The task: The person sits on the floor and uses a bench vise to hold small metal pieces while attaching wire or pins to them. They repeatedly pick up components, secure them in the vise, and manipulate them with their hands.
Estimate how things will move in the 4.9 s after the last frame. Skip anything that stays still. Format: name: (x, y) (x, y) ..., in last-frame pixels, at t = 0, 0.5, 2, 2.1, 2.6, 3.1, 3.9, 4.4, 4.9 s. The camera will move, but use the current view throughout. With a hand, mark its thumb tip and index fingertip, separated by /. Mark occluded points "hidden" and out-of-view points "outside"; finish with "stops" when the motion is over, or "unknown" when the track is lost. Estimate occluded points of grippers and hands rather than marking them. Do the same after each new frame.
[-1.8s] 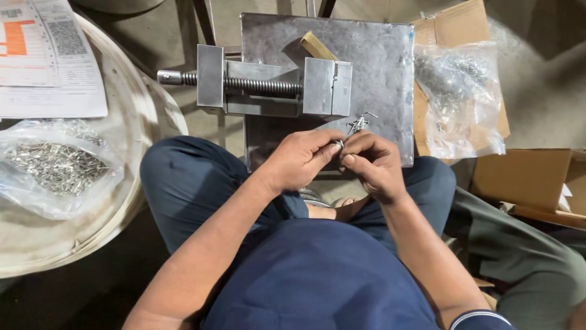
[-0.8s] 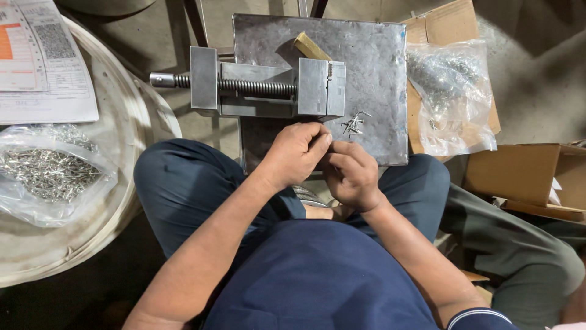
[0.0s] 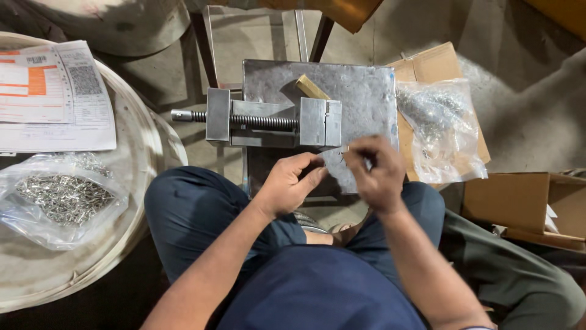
small bent metal pin: (344, 153) (328, 115) hidden hidden hidden hidden hidden hidden hidden
small bent metal pin: hidden hidden hidden hidden (325, 179) (319, 181) (332, 149) (324, 130) (323, 129)
left hand: (325, 172)/(323, 166) (322, 176)/(321, 168) (321, 182)/(319, 175) (320, 182)/(319, 174) (325, 188)/(324, 186) (319, 190)/(320, 186) (319, 188)/(322, 178) stops
right hand: (347, 153)/(352, 149) (333, 117)/(337, 112) (349, 178)/(347, 172) (348, 177)/(348, 173) (336, 177)/(335, 177) (329, 183)/(328, 180) (340, 151)/(343, 147) (332, 130)/(335, 128) (328, 130)/(331, 127)

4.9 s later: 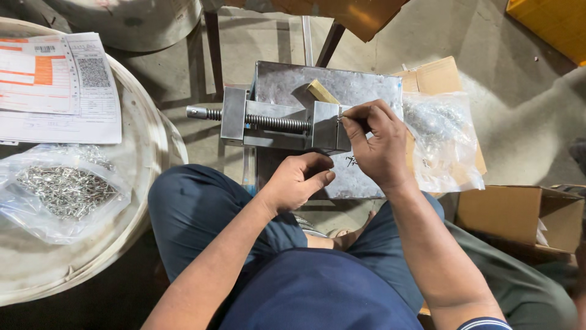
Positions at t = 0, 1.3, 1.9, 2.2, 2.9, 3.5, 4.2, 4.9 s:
small bent metal pin: hidden hidden hidden (348, 165) (353, 125) (349, 122) hidden hidden
left hand: (332, 176)/(332, 170) (336, 172)/(335, 166) (346, 171)/(345, 161) (347, 173)/(348, 165) (340, 173)/(341, 168) (340, 174)/(339, 167) (340, 170)/(339, 165) (352, 175)/(352, 159)
right hand: (345, 118)/(349, 116) (383, 160)/(387, 153) (360, 163)/(362, 160) (361, 164)/(357, 167) (363, 129)/(366, 125) (356, 124)/(359, 121) (375, 179)/(375, 169) (366, 167)/(365, 168)

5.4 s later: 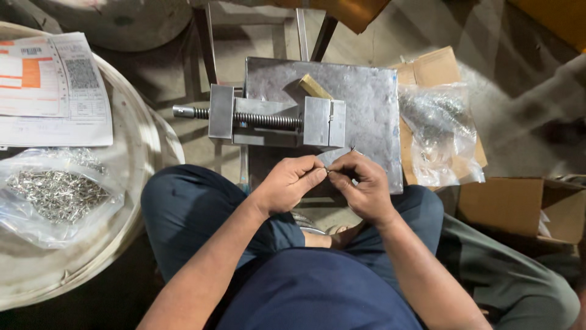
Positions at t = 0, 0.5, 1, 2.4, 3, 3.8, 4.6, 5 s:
small bent metal pin: (328, 170) (334, 112) (330, 111) hidden hidden hidden hidden hidden
small bent metal pin: hidden hidden hidden (332, 166) (332, 146) (332, 113) stops
left hand: (324, 172)/(324, 177) (324, 173)/(325, 167) (321, 171)/(321, 163) (327, 173)/(330, 169) (320, 166)/(325, 170) (322, 167)/(324, 164) stops
right hand: (334, 173)/(335, 168) (342, 113)/(345, 111) (335, 111)/(338, 107) (345, 167)/(340, 166) (337, 162)/(339, 160) (340, 115)/(343, 110) (340, 111)/(344, 109) (337, 113)/(339, 108)

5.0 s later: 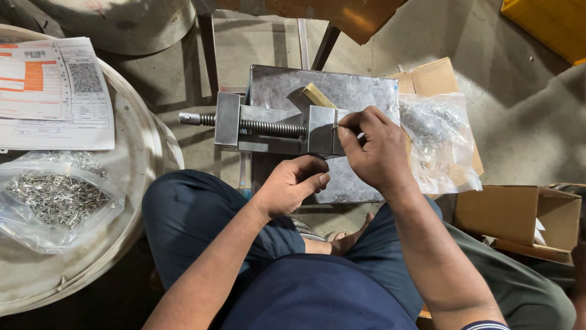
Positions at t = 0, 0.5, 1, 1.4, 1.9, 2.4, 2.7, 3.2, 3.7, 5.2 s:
small bent metal pin: hidden hidden hidden hidden (340, 187) (340, 157) (341, 134) (337, 132) (336, 141) hidden
left hand: (327, 178)/(329, 176) (325, 180)/(326, 171) (328, 184)/(329, 177) (330, 186)/(330, 178) (336, 189)/(339, 179) (327, 182)/(330, 179) (329, 184)/(331, 180) (327, 184)/(328, 178) (326, 184)/(328, 177) (344, 198)/(341, 186)
right hand: (343, 128)/(345, 124) (360, 138)/(361, 132) (371, 179)/(371, 172) (365, 175)/(371, 174) (352, 186)/(349, 189) (353, 160)/(357, 156) (349, 137)/(351, 132) (345, 133)/(348, 129) (342, 145)/(343, 138) (367, 181)/(376, 177)

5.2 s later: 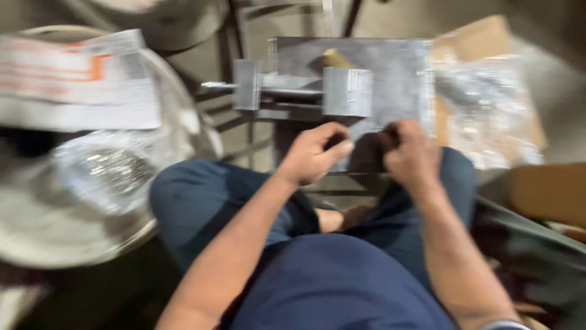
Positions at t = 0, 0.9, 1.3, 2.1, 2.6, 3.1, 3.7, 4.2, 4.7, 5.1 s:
small bent metal pin: hidden (369, 135) (370, 94) (355, 89) (355, 89) (355, 89) hidden hidden hidden hidden
small bent metal pin: hidden hidden hidden hidden hidden hidden (357, 134) (356, 85) stops
left hand: (351, 146)/(349, 136) (364, 145)/(366, 140) (355, 129)/(356, 114) (347, 125)/(350, 109) (351, 131)/(351, 119) (356, 137)/(357, 124) (352, 134)/(351, 136) (349, 130)/(350, 125) stops
right hand: (383, 136)/(394, 130) (378, 135)/(378, 131) (379, 90)/(382, 84) (373, 83)/(372, 75) (404, 118)/(404, 110) (399, 121)/(399, 117) (364, 135)/(364, 134) (366, 86)/(366, 81) (363, 84)/(365, 79) (360, 86)/(360, 80)

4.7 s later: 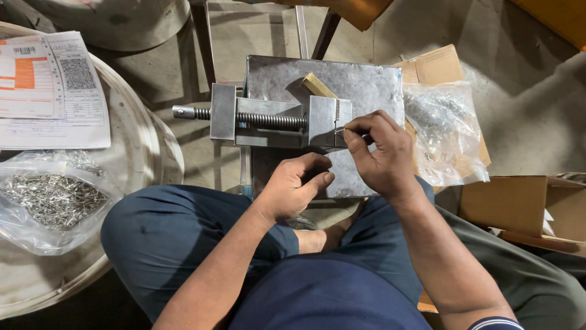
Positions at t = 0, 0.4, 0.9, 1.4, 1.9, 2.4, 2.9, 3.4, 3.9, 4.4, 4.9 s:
small bent metal pin: hidden hidden hidden hidden hidden (349, 151) (331, 166) (325, 168) (332, 144) (341, 112) (334, 112)
left hand: (332, 176)/(332, 168) (331, 177)/(333, 169) (328, 179)/(327, 171) (333, 180)/(330, 173) (344, 182)/(341, 172) (336, 188)/(333, 177) (325, 174)/(330, 153) (328, 169)/(327, 169) (323, 166)/(326, 164) (327, 158)/(331, 147) (328, 162)/(330, 150)
right hand: (348, 133)/(350, 127) (346, 135)/(346, 129) (373, 153)/(373, 140) (361, 152)/(368, 150) (383, 156)/(383, 150) (353, 163)/(359, 159) (341, 167)/(339, 168) (333, 169)/(330, 167) (331, 166)/(338, 162) (349, 112)/(351, 107) (342, 116)/(341, 109)

